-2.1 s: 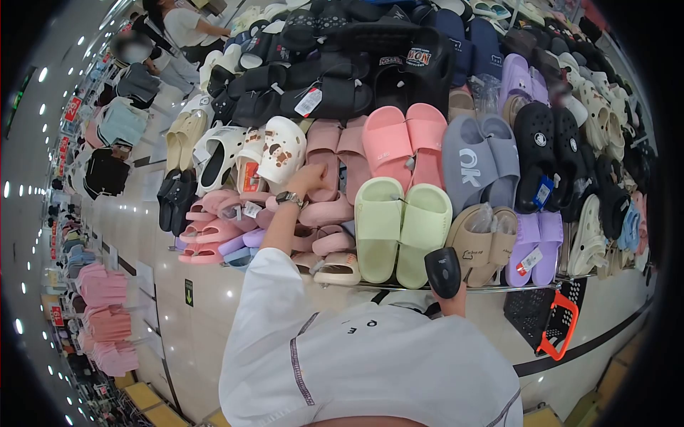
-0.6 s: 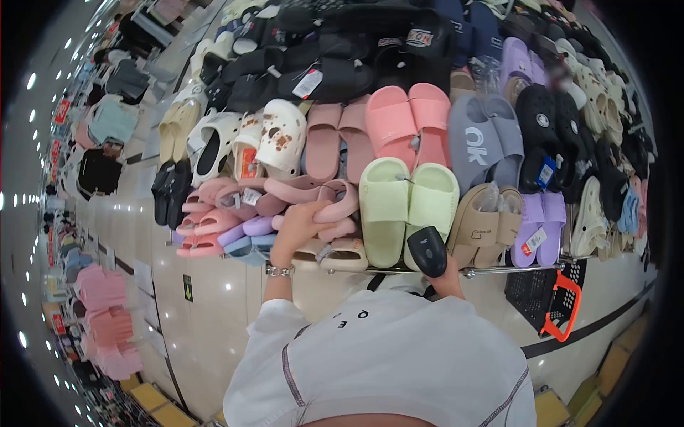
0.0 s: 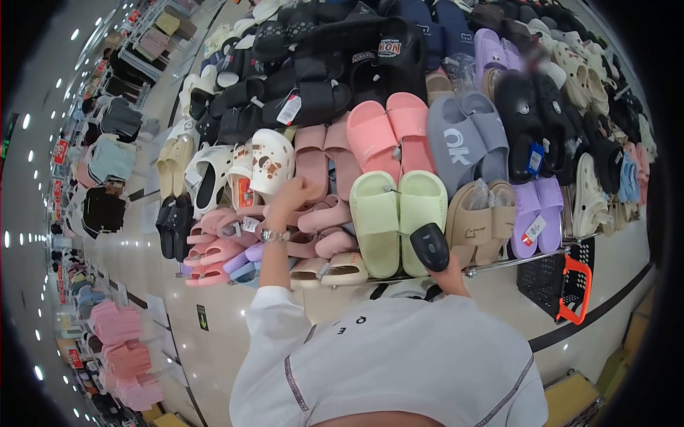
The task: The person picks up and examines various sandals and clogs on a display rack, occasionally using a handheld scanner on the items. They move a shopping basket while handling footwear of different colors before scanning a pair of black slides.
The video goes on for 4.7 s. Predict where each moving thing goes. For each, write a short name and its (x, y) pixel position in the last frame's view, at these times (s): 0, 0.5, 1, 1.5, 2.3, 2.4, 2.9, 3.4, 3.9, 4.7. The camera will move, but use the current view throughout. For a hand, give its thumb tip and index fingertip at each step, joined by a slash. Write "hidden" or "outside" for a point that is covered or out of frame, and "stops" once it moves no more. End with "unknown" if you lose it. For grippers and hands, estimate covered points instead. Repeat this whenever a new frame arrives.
black handheld scanner: (430, 247) (443, 240) stops
pair of black slides with red and white lettering: (383, 64) (383, 64) (383, 64) (395, 67) (383, 80) (381, 80) (375, 83) (379, 78) (383, 72) (397, 74)
left hand: (317, 192)/(306, 188) (320, 200)/(315, 156) (353, 127)/(342, 121) (413, 48)/(398, 35) (420, 64)/(405, 63) (417, 61)/(402, 62) (410, 59)/(394, 59) (374, 59)/(360, 65) (376, 56)/(357, 64) (386, 56)/(375, 65)
right hand: (424, 264)/(429, 253) (434, 260)/(439, 249) (439, 257)/(443, 249) (443, 259)/(449, 243) (441, 261)/(446, 248) (441, 260)/(446, 244) (441, 258)/(445, 246) (442, 258)/(445, 254) (441, 254)/(445, 250) (440, 258)/(445, 245)

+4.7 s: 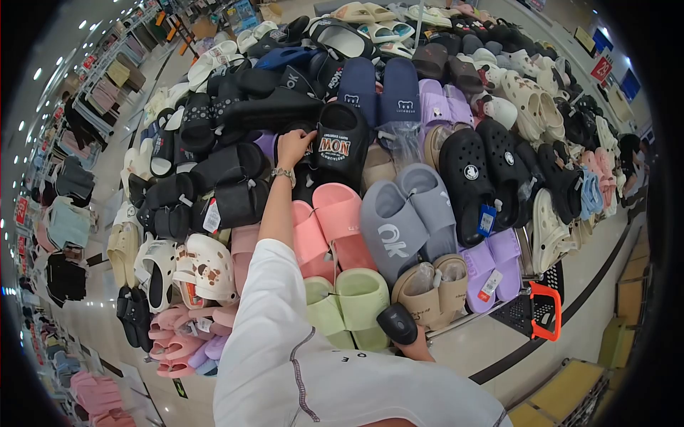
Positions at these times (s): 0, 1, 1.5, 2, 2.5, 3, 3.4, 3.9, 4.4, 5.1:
pair of black slides with red and white lettering: (331, 147) (325, 151) (325, 151) (325, 151) (324, 150) (326, 150) (321, 148) (312, 152) (305, 160) (293, 159)
pair of navy slides with bear logo: (378, 96) (378, 96) (378, 96) (378, 96) (378, 96) (378, 96) (378, 96) (378, 96) (378, 96) (381, 111)
left hand: (316, 134)/(306, 143) (313, 134)/(306, 142) (312, 134)/(305, 142) (312, 134)/(305, 142) (312, 135)/(305, 141) (308, 134)/(301, 143) (300, 132)/(291, 136) (322, 139)/(311, 137) (307, 144)/(290, 144) (378, 119)/(368, 98)

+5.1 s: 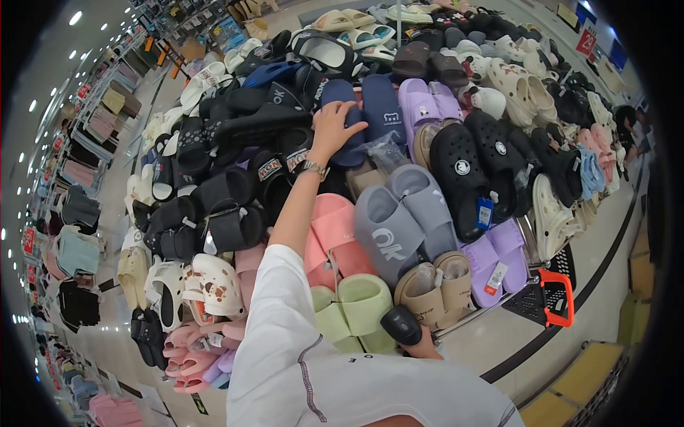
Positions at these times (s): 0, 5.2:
pair of black OK slides: (264, 117) (278, 98)
left hand: (362, 125)/(351, 106) (289, 96)/(280, 97)

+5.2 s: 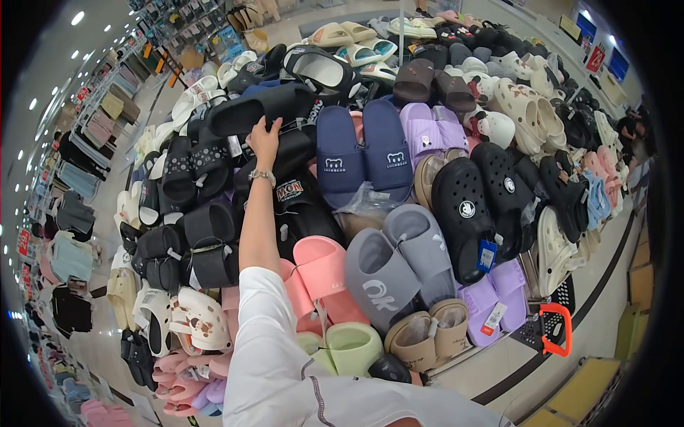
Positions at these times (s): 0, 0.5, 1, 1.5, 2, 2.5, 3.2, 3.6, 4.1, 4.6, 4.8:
black handheld scanner: hidden hidden hidden (427, 379) (434, 407) (399, 406) (430, 391) (427, 416) (428, 414) (428, 423) (470, 406)
pair of black OK slides: (267, 123) (267, 119) (217, 142) (271, 352) (352, 364) (357, 397) (379, 397) (381, 397) (382, 383) (370, 377) (382, 385)
left hand: (279, 120)/(270, 121) (286, 129)/(285, 120) (204, 139)/(200, 134) (306, 365)/(303, 361) (357, 391)/(355, 390) (353, 418)/(357, 414) (326, 425)/(315, 419) (335, 410)/(314, 406) (348, 393)/(329, 383) (331, 394)/(305, 387) (326, 400)/(302, 389)

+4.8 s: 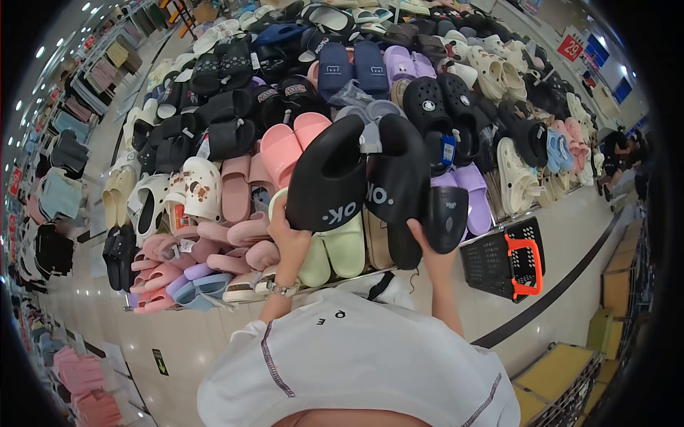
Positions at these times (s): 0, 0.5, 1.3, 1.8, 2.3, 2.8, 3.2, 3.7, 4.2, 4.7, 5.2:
black handheld scanner: (445, 218) (441, 205) (435, 214) (430, 225) (430, 247) (438, 235) (428, 230) (416, 236) (428, 232) (385, 195) (386, 194)
pair of black OK slides: (363, 181) (354, 193) (356, 217) (358, 224) (351, 212) (354, 221) stops
left hand: (311, 216)/(293, 195) (310, 226)/(306, 202) (313, 217)/(318, 214) (319, 228)/(332, 231) (307, 224)/(322, 225) (308, 236)/(323, 233) (313, 230)/(321, 226) (338, 225)/(332, 218) (349, 218)/(339, 223) (347, 217)/(344, 227) (355, 234)/(342, 234)
right hand: (409, 226)/(431, 208) (400, 239)/(422, 201) (405, 238)/(421, 216) (398, 248)/(417, 230) (393, 258)/(413, 238) (403, 257)/(416, 234) (398, 248)/(409, 233) (389, 250)/(406, 237) (400, 239)/(416, 234) (375, 215)/(392, 196) (376, 214)/(391, 194)

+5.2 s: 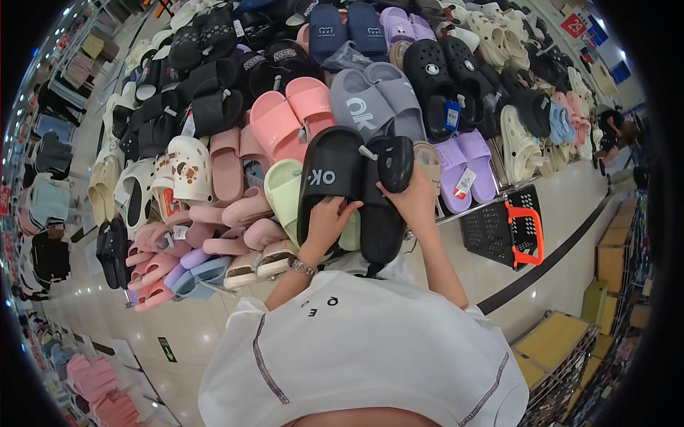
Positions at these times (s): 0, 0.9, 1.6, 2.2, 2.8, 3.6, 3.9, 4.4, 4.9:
black handheld scanner: (394, 163) (361, 139) (375, 168) (412, 171) (422, 177) (445, 186) (470, 204) (452, 233) (436, 227)
pair of black OK slides: (356, 192) (353, 198) (350, 206) (356, 200) (349, 187) (338, 168) (270, 52) (268, 46) (273, 42)
left hand: (361, 208)/(347, 207) (359, 219)/(352, 217) (349, 205)/(350, 216) (335, 188)/(344, 192) (370, 212)/(354, 173) (328, 176)/(325, 154) (253, 50)/(249, 52) (271, 31)/(263, 34) (274, 29)/(262, 27)
right hand: (384, 185)/(400, 163) (364, 164)/(379, 147) (379, 199)/(381, 173) (399, 201)/(404, 178) (405, 200)/(408, 187) (427, 199)/(428, 185) (450, 211)/(453, 206) (433, 236)/(438, 233) (418, 234)/(422, 232)

